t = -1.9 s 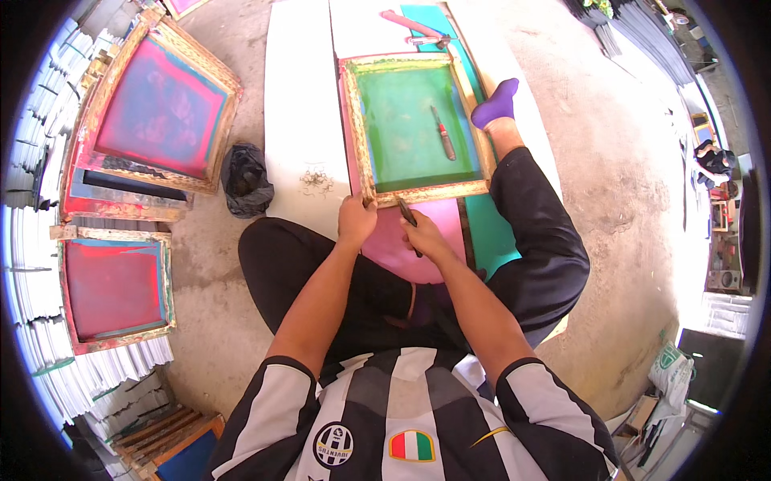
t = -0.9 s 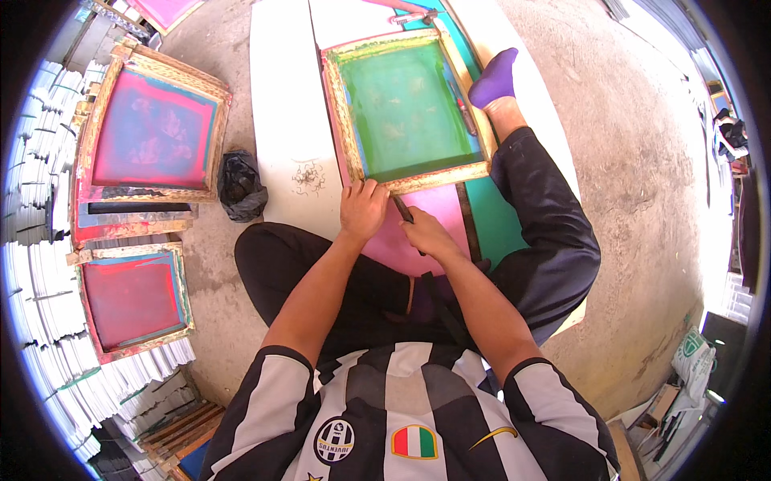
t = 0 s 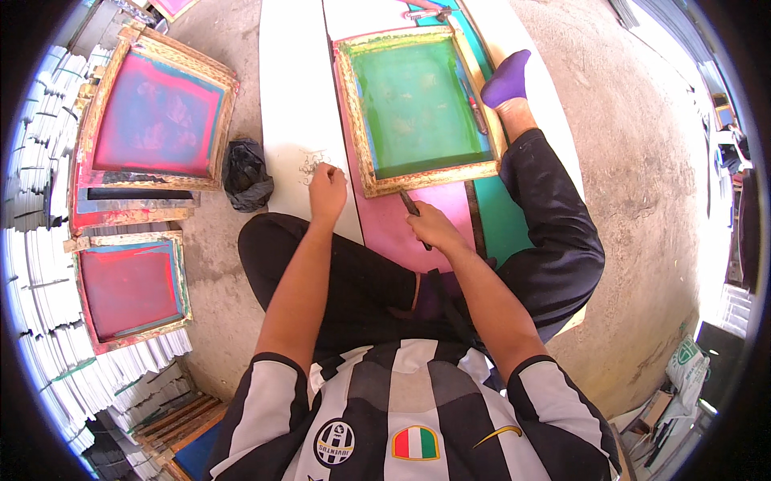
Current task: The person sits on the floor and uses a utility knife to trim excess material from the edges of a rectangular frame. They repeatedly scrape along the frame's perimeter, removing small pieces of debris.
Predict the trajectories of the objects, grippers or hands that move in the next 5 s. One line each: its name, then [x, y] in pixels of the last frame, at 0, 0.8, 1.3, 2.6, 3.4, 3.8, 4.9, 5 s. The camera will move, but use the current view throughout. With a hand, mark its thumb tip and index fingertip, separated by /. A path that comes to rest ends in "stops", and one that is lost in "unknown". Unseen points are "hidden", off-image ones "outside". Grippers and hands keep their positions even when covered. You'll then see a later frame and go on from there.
left hand: [340, 169]/[339, 173] [356, 174]/[345, 183] [365, 174]/[355, 181] [369, 179]/[359, 186] [367, 183]/[360, 184] [368, 182]/[360, 184] [373, 178]/[366, 180] [375, 178]/[367, 180]
right hand: [408, 217]/[412, 214] [414, 213]/[418, 212] [414, 214]/[420, 217] [417, 212]/[420, 215] [405, 219]/[408, 224] [400, 218]/[398, 223] [403, 203]/[403, 212] [408, 204]/[409, 211]

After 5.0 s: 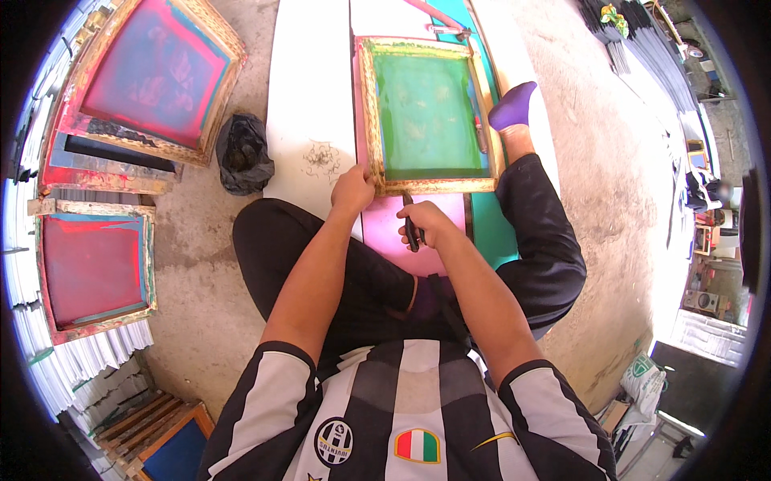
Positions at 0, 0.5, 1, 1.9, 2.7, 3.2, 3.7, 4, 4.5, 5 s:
black-handled pliers: [411, 219] [429, 210] [386, 215] [429, 224] [424, 226] [426, 223] [434, 228] stops
red-handled screwdriver: [479, 129] [479, 129] [479, 129] [479, 129] [479, 129] [479, 129] [479, 129] [479, 129] [467, 129] [419, 218]
left hand: [374, 179]/[365, 180] [370, 181]/[361, 182] [363, 178]/[363, 185] [394, 195]/[393, 193] [393, 193]/[388, 189] [394, 192]/[391, 190] [396, 201]/[395, 182] [397, 201]/[396, 186] [396, 201]/[394, 186] [399, 198]/[397, 180]
right hand: [405, 208]/[402, 215] [416, 215]/[416, 222] [370, 226]/[360, 223] [410, 230]/[405, 226] [406, 231]/[400, 226] [407, 234]/[410, 224] [433, 193]/[439, 189] [461, 143]/[479, 131] [464, 136]/[471, 133] [416, 225]/[413, 224]

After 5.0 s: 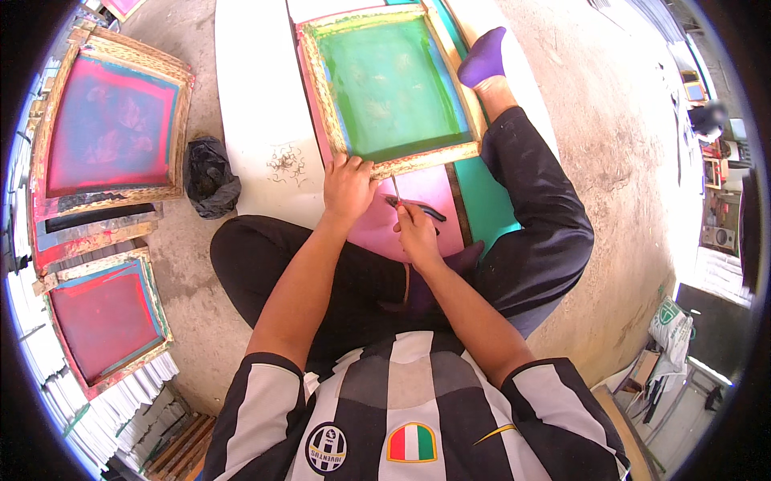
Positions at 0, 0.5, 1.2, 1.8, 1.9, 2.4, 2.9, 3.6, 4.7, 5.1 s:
right hand: [399, 208]/[399, 206] [392, 206]/[398, 189] [391, 205]/[400, 189] [393, 202]/[400, 187] [396, 201]/[406, 189] [401, 203]/[406, 186] [398, 197]/[403, 186] [394, 200]/[401, 184] [402, 198]/[406, 180] [404, 198]/[399, 186]

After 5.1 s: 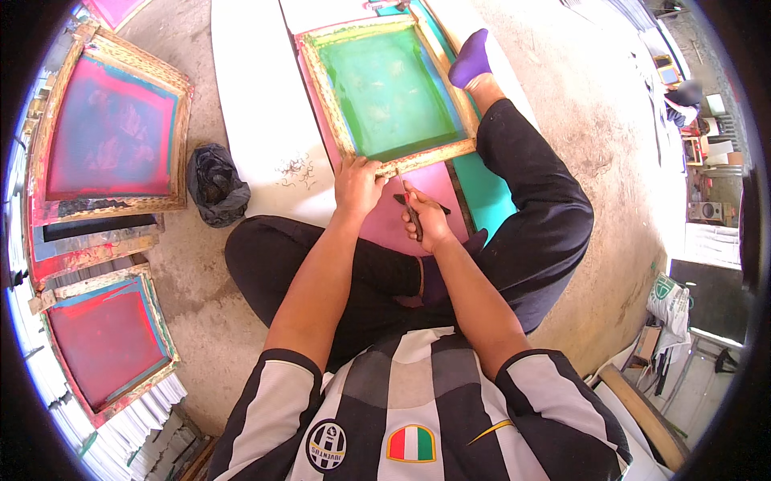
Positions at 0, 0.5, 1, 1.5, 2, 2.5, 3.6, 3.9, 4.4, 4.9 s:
red-handled screwdriver: [411, 210] [394, 195] [387, 197] [390, 190] [393, 190] [407, 187] [418, 124] [413, 114] [419, 79] [419, 79]
left hand: [384, 179]/[378, 165] [377, 182]/[377, 174] [372, 181]/[374, 174] [374, 180]/[372, 175] [374, 181]/[372, 175] [379, 180]/[372, 173] [322, 157]/[315, 157] [287, 168]/[279, 169] [346, 163]/[341, 160] [369, 185]/[365, 174]
right hand: [409, 196]/[402, 185] [392, 202]/[392, 185] [384, 203]/[382, 191] [390, 207]/[388, 186] [401, 209]/[391, 187] [401, 201]/[404, 183] [420, 135]/[420, 126] [420, 123]/[415, 116] [413, 216]/[420, 199] [415, 215]/[415, 207]

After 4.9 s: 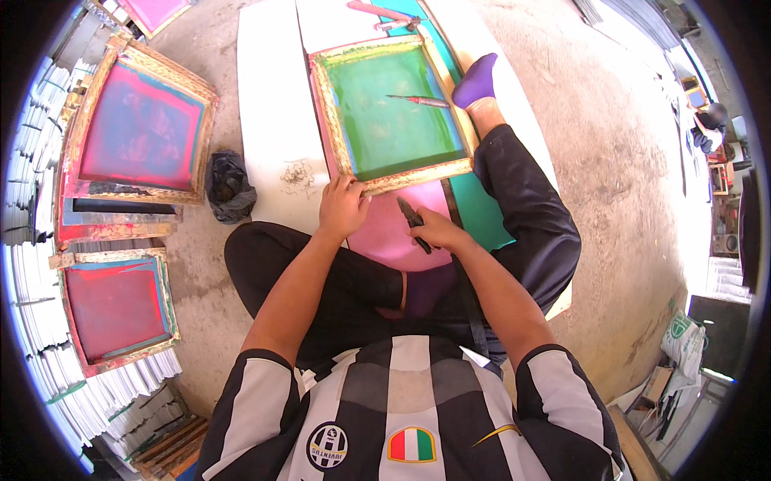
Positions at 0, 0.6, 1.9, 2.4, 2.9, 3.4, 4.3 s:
black-handled pliers: [413, 220] [415, 210] [418, 207] [428, 203] [441, 188] [439, 187] [391, 216]
left hand: [367, 199]/[363, 189] [387, 212]/[395, 188] [391, 219]/[394, 187] [398, 216]/[407, 183] [403, 218]/[407, 184] [404, 221]/[409, 185] [367, 203]/[364, 202]
right hand: [411, 232]/[413, 224] [407, 215]/[406, 220] [412, 216]/[407, 220] [418, 210]/[416, 215] [438, 205]/[445, 204] [443, 204]/[446, 200] [388, 235]/[388, 229]

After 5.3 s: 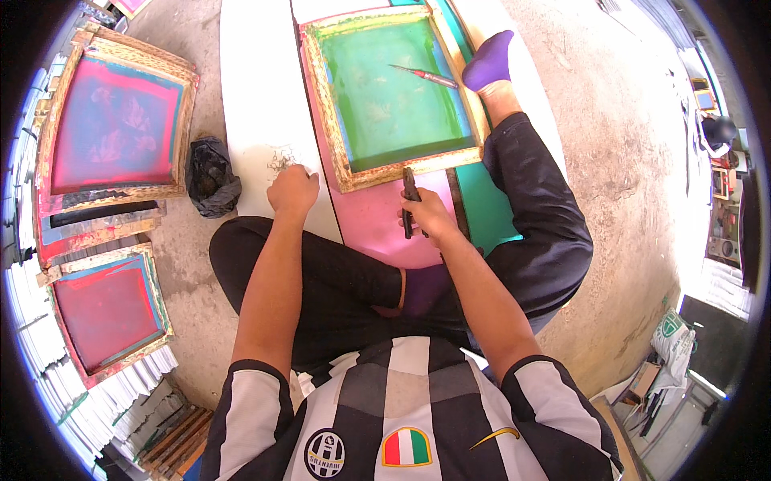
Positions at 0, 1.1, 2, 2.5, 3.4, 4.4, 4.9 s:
black-handled pliers: [411, 196] [405, 199] [402, 191] [363, 205] [388, 197] [386, 196] [384, 204]
left hand: [315, 176]/[304, 181] [332, 169]/[320, 177] [351, 172]/[338, 175] [345, 178]/[345, 188] [320, 163]/[308, 166] [335, 168]/[324, 172] [328, 165]/[321, 166]
right hand: [402, 199]/[402, 200] [404, 208]/[406, 213] [405, 208]/[413, 200] [364, 216]/[371, 210] [388, 209]/[394, 212] [385, 209]/[389, 206] [375, 218]/[376, 216]

